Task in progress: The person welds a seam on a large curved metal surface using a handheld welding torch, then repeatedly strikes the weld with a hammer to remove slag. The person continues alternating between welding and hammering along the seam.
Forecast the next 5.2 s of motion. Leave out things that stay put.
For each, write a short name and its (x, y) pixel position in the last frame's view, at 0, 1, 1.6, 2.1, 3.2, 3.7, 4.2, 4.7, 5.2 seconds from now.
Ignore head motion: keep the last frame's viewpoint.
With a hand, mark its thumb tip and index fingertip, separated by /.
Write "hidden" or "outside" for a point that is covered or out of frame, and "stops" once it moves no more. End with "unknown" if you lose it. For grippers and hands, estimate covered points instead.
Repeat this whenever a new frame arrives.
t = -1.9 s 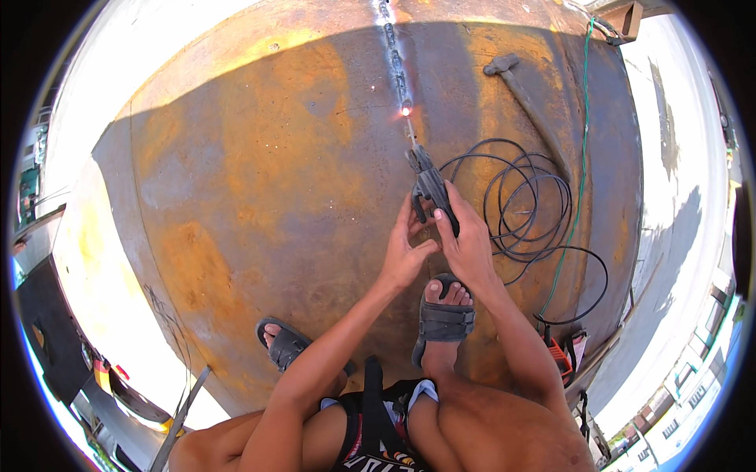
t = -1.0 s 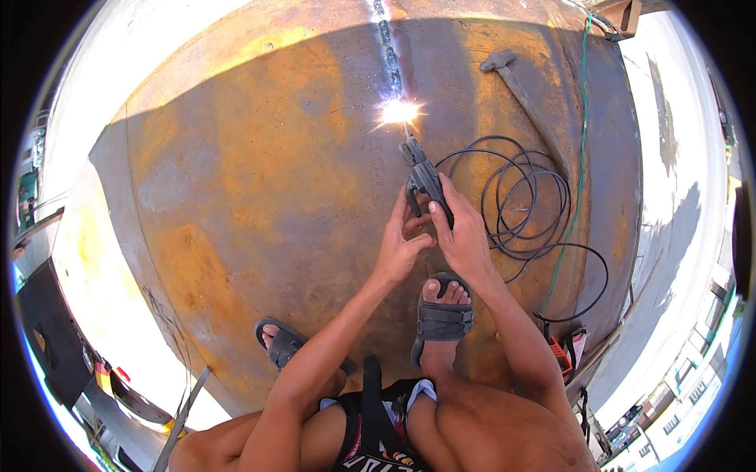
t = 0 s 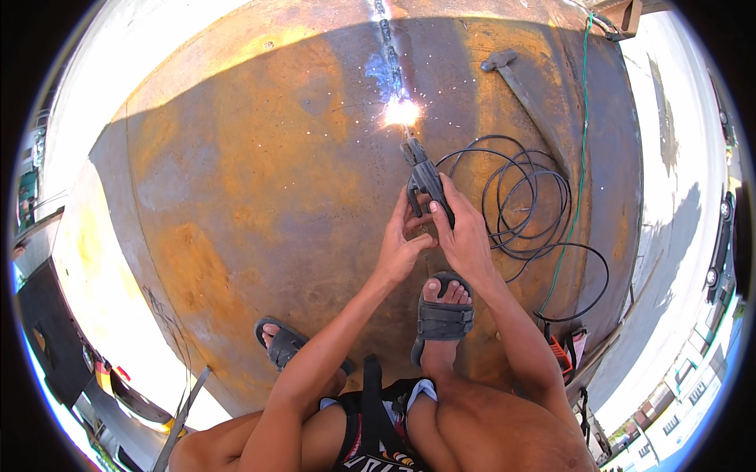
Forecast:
black welding electrode holder: (425, 178) (432, 190) (427, 183) (426, 181) (425, 181) (425, 182) (425, 182) (426, 182) (439, 186)

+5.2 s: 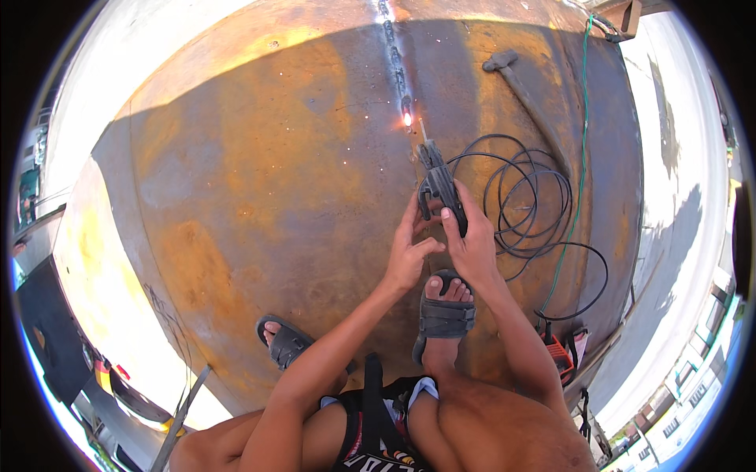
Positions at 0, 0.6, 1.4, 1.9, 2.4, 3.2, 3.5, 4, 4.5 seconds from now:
black welding electrode holder: (441, 184) (426, 183) (424, 178) (426, 180) (425, 180) (426, 181) (425, 181) (442, 193) (428, 218)
left hand: (436, 243)/(418, 189) (429, 238)/(415, 192) (428, 236)/(419, 190) (428, 236)/(419, 190) (428, 237)/(420, 190) (428, 237)/(418, 191) (428, 237)/(419, 191) (440, 237)/(422, 199) (441, 227)/(422, 223)

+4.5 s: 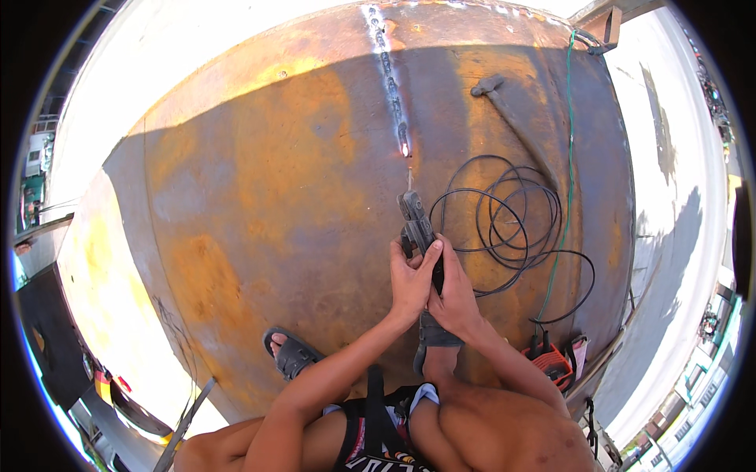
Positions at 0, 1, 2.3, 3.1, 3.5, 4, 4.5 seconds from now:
black welding electrode holder: (419, 234) (224, 369) (259, 352) stops
ball-peen hammer: (515, 125) (470, 145) (429, 177) (433, 181) (449, 174) (414, 193) (455, 170)
left hand: (432, 242)/(414, 239) (239, 365)/(225, 361) (277, 353)/(263, 347) stops
right hand: (419, 281)/(433, 240) (482, 159)/(481, 182) (441, 190)/(437, 216) (440, 198)/(440, 217) (443, 203)/(443, 221) (421, 215)/(429, 229) (439, 203)/(440, 218)

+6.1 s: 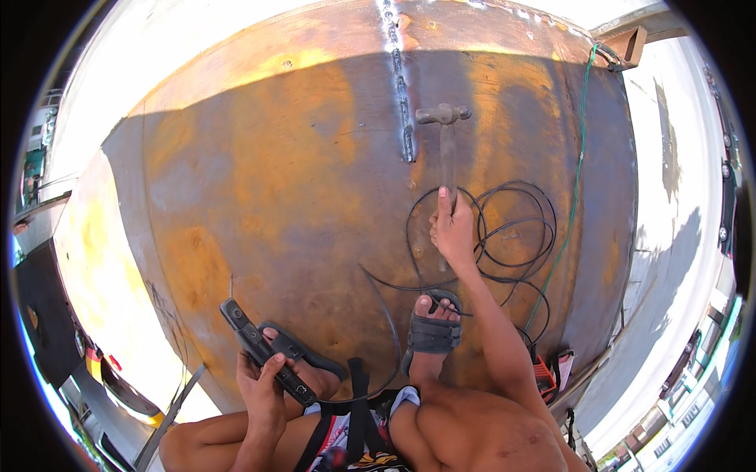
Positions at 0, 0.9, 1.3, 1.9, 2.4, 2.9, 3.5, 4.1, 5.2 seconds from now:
black welding electrode holder: (260, 348) (259, 351) (262, 345) (257, 341) (252, 335) (251, 315) (249, 319) (368, 216) (416, 166)
ball-peen hammer: (448, 165) (445, 156) (447, 130) (529, 159) (455, 150) (437, 143) (443, 118) (522, 134) (515, 137)
left hand: (278, 352)/(263, 341) (279, 356)/(263, 344) (281, 350)/(267, 341) (273, 343)/(258, 331) (268, 337)/(254, 323) (264, 323)/(251, 310) (267, 326)/(252, 313) (388, 230)/(363, 223) (429, 213)/(401, 197)
right hand: (440, 188)/(437, 203) (444, 174)/(444, 198) (441, 144)/(433, 165) (531, 170)/(518, 194) (463, 176)/(463, 203) (444, 169)/(459, 181) (436, 143)/(448, 165) (519, 149)/(537, 147) (421, 187)/(431, 159)

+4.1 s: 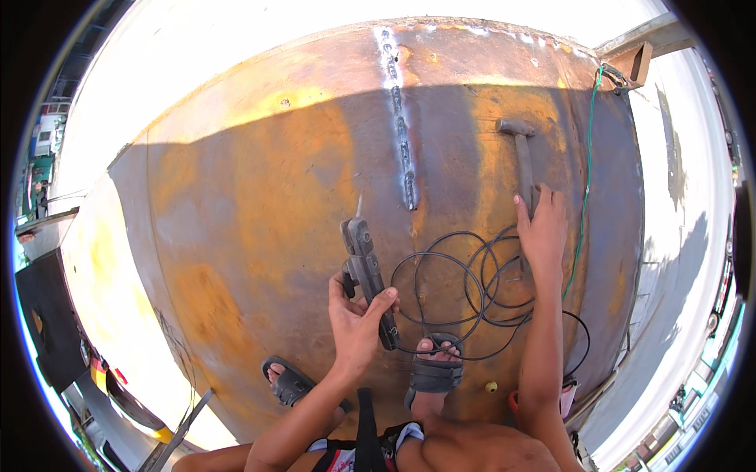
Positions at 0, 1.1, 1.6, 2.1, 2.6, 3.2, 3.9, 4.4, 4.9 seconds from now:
black welding electrode holder: (367, 271) (416, 215) (416, 212) (416, 209) (406, 225) (393, 244) (306, 290) (318, 306) (319, 301)
ball-peen hammer: (524, 177) (517, 180) (517, 180) (517, 180) (517, 180) (517, 180) (517, 180) (493, 188) (433, 190)
left hand: (387, 287)/(362, 278) (429, 264)/(402, 242) (429, 261)/(400, 241) (429, 260)/(400, 240) (429, 260)/(400, 240) (396, 265)/(377, 256) (323, 292)/(310, 290) (336, 309)/(322, 305) (336, 303)/(322, 301)
right hand: (522, 193)/(540, 188) (421, 238)/(431, 206) unknown

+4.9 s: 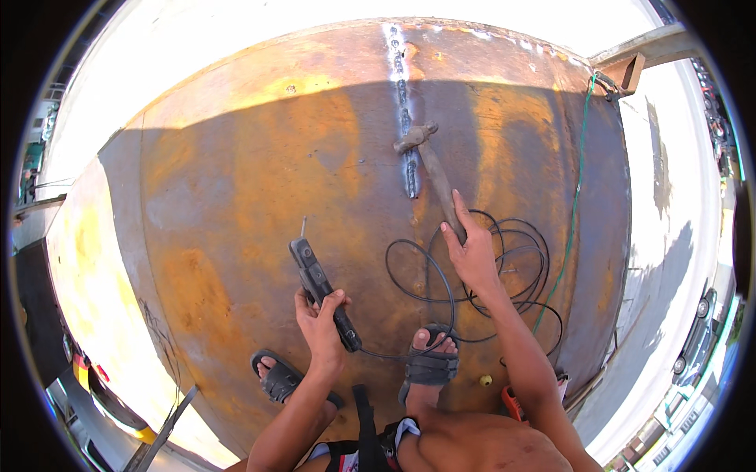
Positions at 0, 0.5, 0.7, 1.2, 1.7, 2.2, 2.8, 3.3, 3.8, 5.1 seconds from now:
black welding electrode holder: (319, 287) (323, 287) (324, 288) (328, 283) (354, 274) (429, 256) outside (546, 353) (461, 283) (423, 248)
ball-peen hammer: (437, 179) (456, 172) (454, 174) (447, 175) (499, 167) (521, 169) stops
coiled black welding cable: (496, 265) (496, 265) (496, 265) (496, 265) (496, 265) (496, 265) (496, 265) (491, 331) (501, 295) (501, 295)
left hand: (337, 289)/(322, 287) (339, 289)/(326, 288) (341, 289)/(325, 286) (346, 287)/(326, 281) (372, 279)/(353, 276) (428, 288)/(402, 253) (488, 439)/(508, 406) (473, 352)/(466, 326) (404, 343)/(405, 335) (429, 318)/(397, 271)
right hand: (446, 221)/(461, 186) (452, 220)/(470, 187) (452, 224)/(466, 189) (450, 222)/(463, 190) (493, 194)/(508, 178) (428, 308)/(437, 273) outside (530, 386)/(531, 363) (468, 305)/(476, 281) (424, 270)/(432, 250)

